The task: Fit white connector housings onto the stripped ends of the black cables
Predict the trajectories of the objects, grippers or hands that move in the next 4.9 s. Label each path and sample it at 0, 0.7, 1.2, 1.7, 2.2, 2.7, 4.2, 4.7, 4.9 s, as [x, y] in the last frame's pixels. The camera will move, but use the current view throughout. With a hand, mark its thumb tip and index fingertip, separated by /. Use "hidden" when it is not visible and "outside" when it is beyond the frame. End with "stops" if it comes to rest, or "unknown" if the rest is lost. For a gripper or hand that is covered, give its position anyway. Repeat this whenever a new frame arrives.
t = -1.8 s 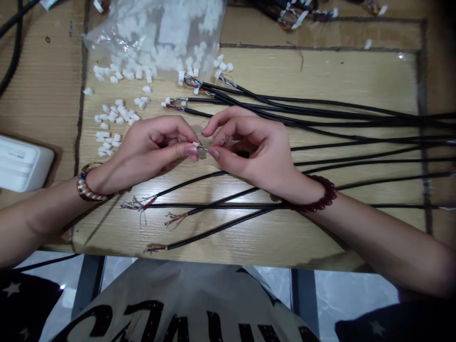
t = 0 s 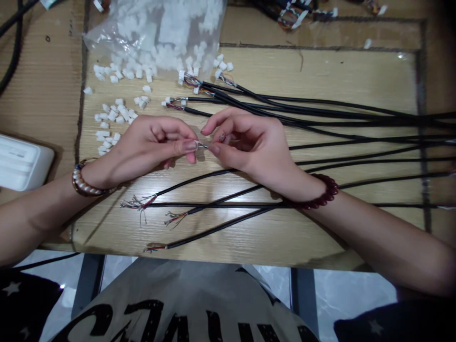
right hand: [201, 147]/[215, 151] [202, 144]/[217, 150] [204, 137]/[216, 143] [205, 132]/[218, 144] [204, 149]/[218, 154] [212, 155]/[212, 157] [207, 150]/[211, 149] [204, 148]/[208, 146] [202, 149]/[211, 148]

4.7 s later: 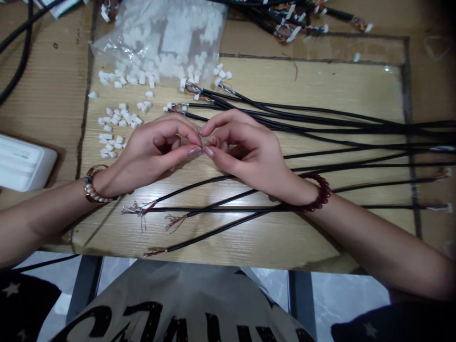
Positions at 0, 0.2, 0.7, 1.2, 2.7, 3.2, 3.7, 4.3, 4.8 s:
small white connector housing: [199, 147] [199, 148] [197, 146] [195, 152] [195, 164] [195, 168] [195, 150] [195, 141] [196, 141]
black cable with stripped end: [319, 153] [319, 153] [318, 153] [317, 152] [312, 151] [311, 150] [318, 151] [333, 149] [332, 148]
left hand: [204, 147]/[200, 149] [205, 148]/[200, 148] [206, 152]/[199, 149] [205, 159]/[199, 164] [207, 173]/[192, 178] [200, 176]/[192, 179] [206, 158]/[197, 161] [207, 145]/[198, 150] [206, 145]/[197, 149]
right hand: [204, 152]/[208, 150] [202, 153]/[210, 152] [206, 148]/[214, 148] [205, 155]/[214, 155] [205, 168]/[207, 173] [203, 168]/[204, 170] [206, 150]/[206, 154] [208, 135]/[211, 140] [205, 145]/[213, 146]

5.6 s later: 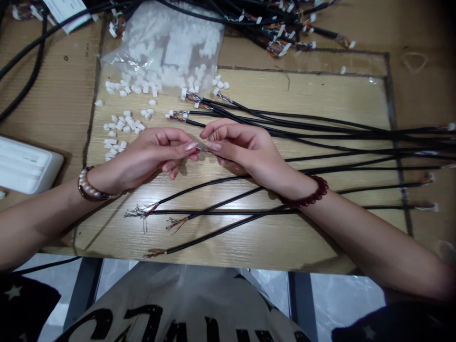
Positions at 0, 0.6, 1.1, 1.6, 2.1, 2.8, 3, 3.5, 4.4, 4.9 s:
small white connector housing: [197, 147] [196, 150] [194, 151] [194, 155] [194, 158] [197, 150] [195, 156] [197, 152] [197, 159] [197, 164]
black cable with stripped end: [317, 157] [314, 157] [309, 156] [308, 157] [306, 156] stops
left hand: [207, 151]/[200, 154] [204, 151]/[198, 157] [200, 148]/[197, 160] [201, 148]/[195, 160] [200, 155]/[196, 165] [203, 136]/[192, 169] [207, 149]/[194, 171] [202, 153]/[200, 161] [202, 158]/[194, 170] [201, 162]/[192, 176]
right hand: [203, 147]/[211, 153] [203, 156]/[211, 158] [204, 158]/[211, 157] [203, 160]/[208, 157] [205, 163]/[212, 163] [207, 156]/[216, 157] [206, 163]/[215, 162] [207, 162]/[216, 163] [206, 163]/[213, 165] [203, 167]/[210, 169]

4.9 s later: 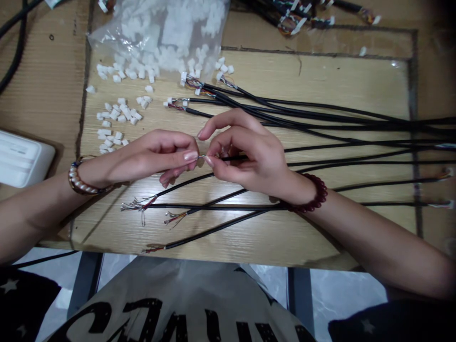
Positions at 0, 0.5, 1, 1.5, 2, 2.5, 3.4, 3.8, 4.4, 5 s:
small white connector housing: [197, 156] [198, 148] [195, 138] [195, 137] [194, 145] [198, 145] [196, 148] [195, 148] [195, 143] [195, 143]
black cable with stripped end: [319, 146] [324, 146] [341, 145] [344, 146] [345, 144] [349, 144] [347, 143] [344, 144] [347, 145] [343, 146]
left hand: [201, 154]/[192, 169] [204, 147]/[197, 158] [200, 145]/[193, 145] [198, 143]/[193, 145] [200, 151]/[192, 155] [211, 142]/[203, 151] [208, 135]/[185, 159] [208, 136]/[186, 159] [210, 135]/[189, 156] [211, 133]/[188, 155]
right hand: [204, 159]/[212, 162] [205, 148]/[207, 145] [207, 136]/[215, 143] [209, 146]/[213, 147] [207, 156]/[213, 158] [207, 153]/[215, 155] [206, 153]/[214, 156] [206, 151]/[211, 156] [204, 149]/[215, 155] [203, 149]/[210, 154]

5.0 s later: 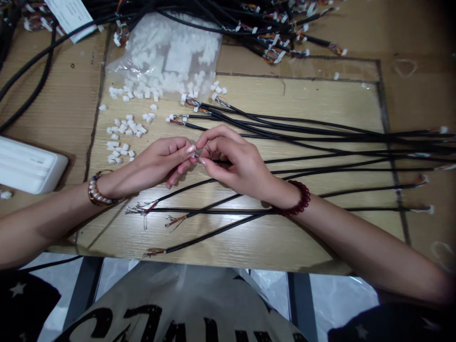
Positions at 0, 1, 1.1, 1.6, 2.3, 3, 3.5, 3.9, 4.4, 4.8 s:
black cable with stripped end: [316, 157] [314, 157] [313, 156] [311, 156] [311, 157] [307, 155] [304, 155] [303, 156] [305, 157] [302, 155]
left hand: [207, 145]/[187, 164] [204, 140]/[188, 156] [204, 138]/[189, 156] [202, 138]/[188, 155] [202, 146]/[186, 163] [204, 149]/[188, 166] [204, 150]/[188, 167] [201, 156]/[192, 169] [201, 148]/[189, 164] [206, 153]/[189, 170]
right hand: [201, 159]/[207, 164] [204, 146]/[204, 146] [204, 146]/[204, 146] [204, 145]/[208, 148] [200, 160]/[211, 162] [205, 165]/[218, 170] [206, 166]/[213, 171] [207, 166]/[200, 165] [201, 160]/[205, 161] [201, 165]/[209, 169]

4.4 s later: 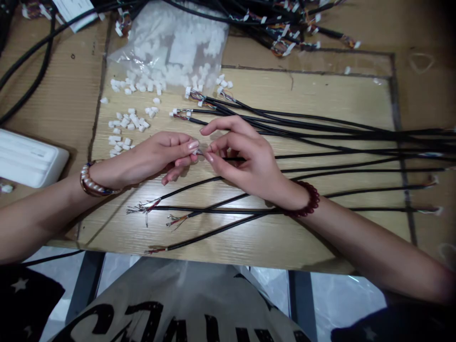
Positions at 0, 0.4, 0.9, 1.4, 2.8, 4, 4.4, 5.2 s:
small white connector housing: [195, 151] [196, 156] [196, 160] [196, 160] [199, 156] [199, 142] stops
black cable with stripped end: [317, 154] [314, 151] [313, 149] [313, 149] [319, 153] [325, 146] [323, 148] [324, 150]
left hand: [206, 144]/[193, 160] [211, 148]/[193, 166] [214, 155]/[193, 169] [212, 156]/[192, 169] [214, 148]/[190, 166] [210, 144]/[202, 147] [211, 146]/[200, 148] [212, 146]/[199, 151]
right hand: [206, 156]/[209, 157] [206, 161]/[214, 166] [210, 166]/[208, 169] [209, 167]/[209, 168] [206, 159]/[206, 160] [211, 150]/[209, 149] [211, 148]/[214, 148] [208, 160]/[212, 158]

